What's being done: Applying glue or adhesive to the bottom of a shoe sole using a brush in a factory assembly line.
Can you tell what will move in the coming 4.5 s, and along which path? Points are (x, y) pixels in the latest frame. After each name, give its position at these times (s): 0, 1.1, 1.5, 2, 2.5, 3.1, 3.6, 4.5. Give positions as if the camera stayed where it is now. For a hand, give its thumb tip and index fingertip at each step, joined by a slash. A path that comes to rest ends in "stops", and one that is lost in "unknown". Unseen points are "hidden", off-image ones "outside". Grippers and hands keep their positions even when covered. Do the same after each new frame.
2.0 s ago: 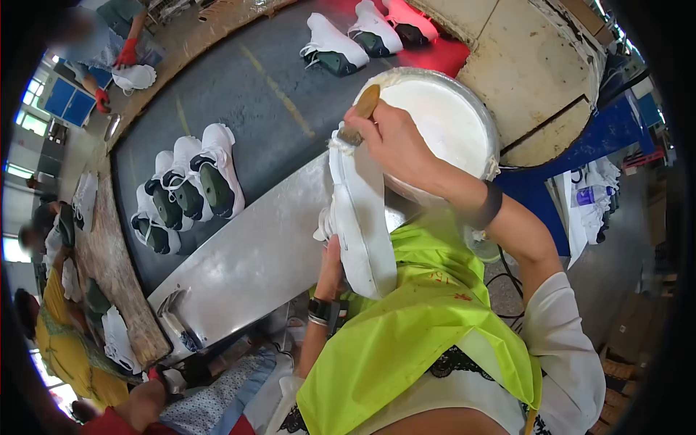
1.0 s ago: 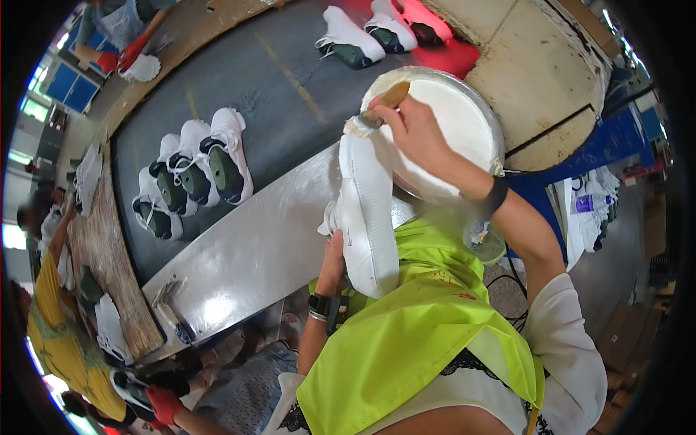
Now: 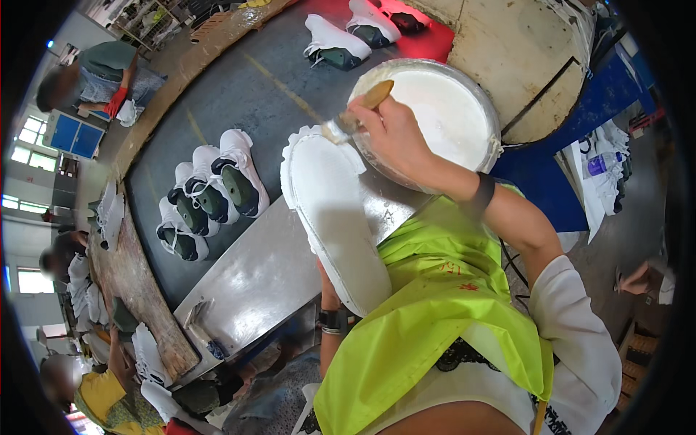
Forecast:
wooden-handled glue brush: (358, 111) (433, 104) (446, 113) (443, 116) (456, 144) (414, 113) (364, 118) (370, 131)
white and green sneaker: (334, 217) (298, 52) stops
white and green sneaker: (241, 174) (241, 174) (242, 168) (249, 161) (299, 167) (325, 217) (347, 216) (348, 209)
left hand: (316, 246)/(342, 232) (278, 102)/(253, 99) (261, 166)/(233, 185) (243, 163)/(219, 162) (281, 203)/(263, 180) (288, 243)/(308, 227) (312, 238)/(351, 226) (313, 227)/(348, 216)
right hand: (361, 111)/(364, 117) (440, 98)/(430, 98) (448, 109)/(437, 109) (447, 109)/(436, 110) (463, 139)/(449, 135) (412, 113)/(418, 117) (365, 109)/(357, 114) (365, 122)/(364, 128)

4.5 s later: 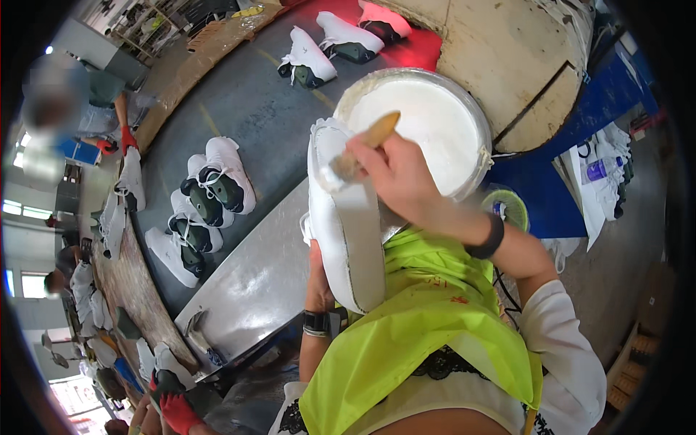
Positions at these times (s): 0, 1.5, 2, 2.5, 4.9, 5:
wooden-handled glue brush: (362, 147) (375, 121) (426, 111) (429, 133) (366, 125) (328, 151)
white and green sneaker: (346, 217) (272, 168) (262, 80) stops
white and green sneaker: (228, 175) (228, 175) (228, 175) (224, 162) (312, 224) (320, 227)
left hand: (311, 236)/(345, 225) (255, 203)/(282, 188) (262, 91)/(270, 108) (247, 164)/(219, 181) (316, 244)/(332, 234) (307, 241)/(333, 234)
right hand: (357, 139)/(357, 143) (373, 116)/(374, 122) (428, 103)/(421, 106) (436, 123)/(424, 125) (362, 126)/(361, 125) (324, 149)/(322, 150)

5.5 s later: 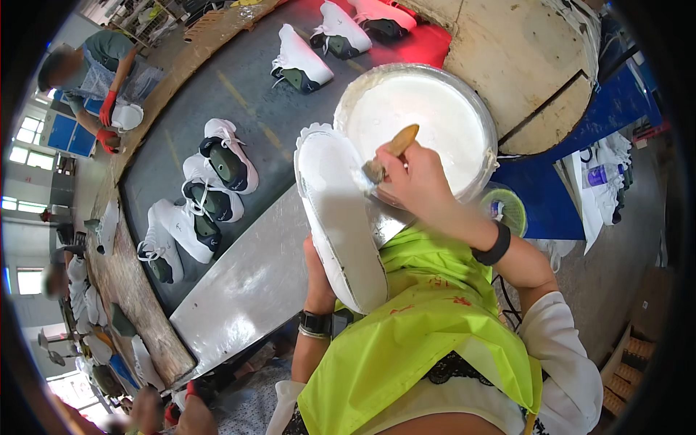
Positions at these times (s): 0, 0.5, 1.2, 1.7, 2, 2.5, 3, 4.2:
wooden-handled glue brush: (389, 156) (349, 173) (345, 125) (388, 136) (415, 111) (415, 132) (421, 108) (349, 131)
white and green sneaker: (339, 217) (340, 219) (326, 225) (270, 122) (272, 77) (275, 65) stops
white and green sneaker: (228, 157) (228, 157) (228, 157) (228, 157) (228, 157) (229, 139) (219, 106) (317, 226)
left hand: (323, 228)/(344, 222) (315, 228)/(339, 220) (306, 233)/(330, 226) (254, 140)/(277, 129) (249, 92)/(260, 109) (252, 145)/(227, 161) (232, 105)/(215, 120) (296, 251)/(331, 233)
right hand: (385, 157)/(390, 163) (347, 173)/(345, 170) (353, 130)/(351, 131) (388, 137)/(383, 135) (415, 110)/(408, 106) (420, 132)/(407, 126) (422, 108)/(414, 104) (352, 125)/(352, 123)

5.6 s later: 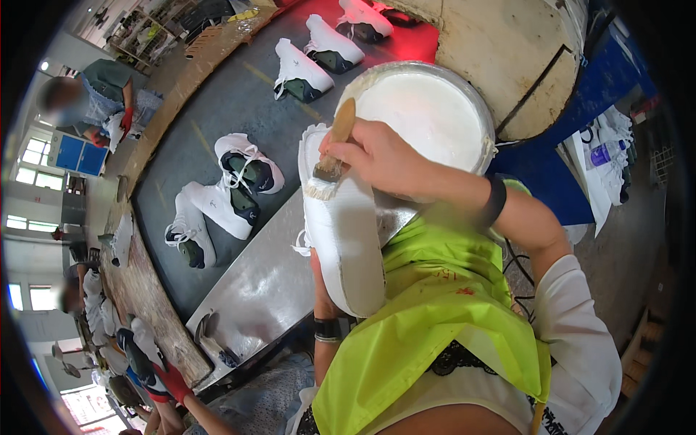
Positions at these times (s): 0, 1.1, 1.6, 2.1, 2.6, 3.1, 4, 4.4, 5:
wooden-handled glue brush: (335, 147) (325, 122) (380, 127) (407, 106) (408, 120) (363, 125) (415, 117) (392, 118) (335, 123)
white and green sneaker: (341, 221) (330, 222) (271, 113) (273, 97) (280, 88) stops
white and green sneaker: (248, 164) (248, 164) (248, 164) (248, 164) (235, 143) (233, 159) (246, 157) (276, 233) (329, 209)
white and green sneaker: (221, 209) (221, 209) (221, 209) (221, 209) (221, 209) (192, 186) (209, 179) stops
left hand: (305, 248)/(338, 233) (308, 245)/(323, 224) (248, 128)/(274, 115) (257, 100)/(267, 122) (289, 107)/(264, 102) (254, 184)/(233, 167) (223, 168)/(243, 166) (298, 250)/(318, 239) (313, 220)/(334, 217)
right hand: (334, 145)/(332, 143) (322, 135)/(323, 136) (385, 119)/(383, 119) (409, 104)/(401, 104) (412, 111)/(402, 114) (361, 121)/(354, 126) (413, 113)/(403, 115) (388, 120)/(396, 121) (333, 119)/(328, 121)

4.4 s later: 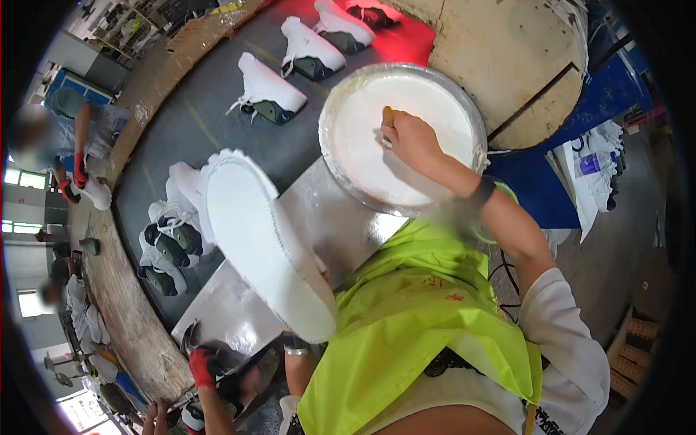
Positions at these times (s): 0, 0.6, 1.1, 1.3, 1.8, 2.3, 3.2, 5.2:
wooden-handled glue brush: (388, 125) (334, 135) (369, 144) (352, 132) (317, 110) (328, 114) (318, 154) (361, 185)
white and green sneaker: (266, 245) (322, 221) (319, 221) (319, 222) (323, 223) (310, 238) (300, 244) (247, 101)
white and green sneaker: (193, 190) (193, 190) (193, 190) (193, 190) (193, 190) (193, 190) (193, 190) (234, 274)
left hand: (290, 263)/(310, 250) (305, 233)/(327, 228) (292, 234)/(322, 226) (288, 234)/(320, 226) (283, 238)/(314, 226) (281, 248)/(308, 232) (274, 255)/(301, 243) (223, 269)/(225, 261)
right hand: (385, 127)/(392, 128) (333, 130)/(326, 131) (365, 144)/(368, 147) (349, 130)/(353, 135) (313, 108)/(321, 112) (323, 115)/(324, 112) (321, 168)/(316, 159) (355, 183)/(344, 172)

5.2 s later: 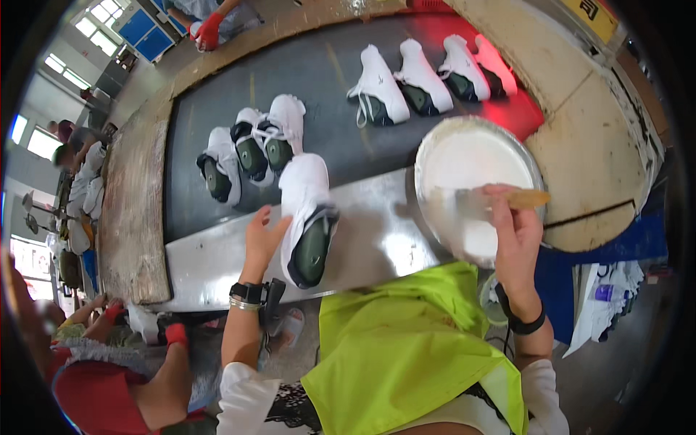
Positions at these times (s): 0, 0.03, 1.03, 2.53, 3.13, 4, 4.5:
wooden-handled glue brush: (498, 200) (498, 205) (472, 170) (441, 174) (436, 170) (416, 230) (446, 201)
white and green sneaker: (306, 220) (303, 226) (305, 244) (377, 234) (375, 239) (352, 239) (341, 206)
left hand: (288, 210)/(289, 205) (282, 227)/(279, 220) (266, 253)/(293, 247) (339, 229)/(370, 232) (334, 233)/(365, 237) (312, 238)/(343, 231) (299, 200)/(329, 195)
right hand: (498, 196)/(488, 185) (498, 202)/(488, 191) (471, 171)/(475, 171) (444, 166)/(437, 164) (442, 165)/(434, 166) (416, 225)/(410, 219) (449, 197)/(445, 197)

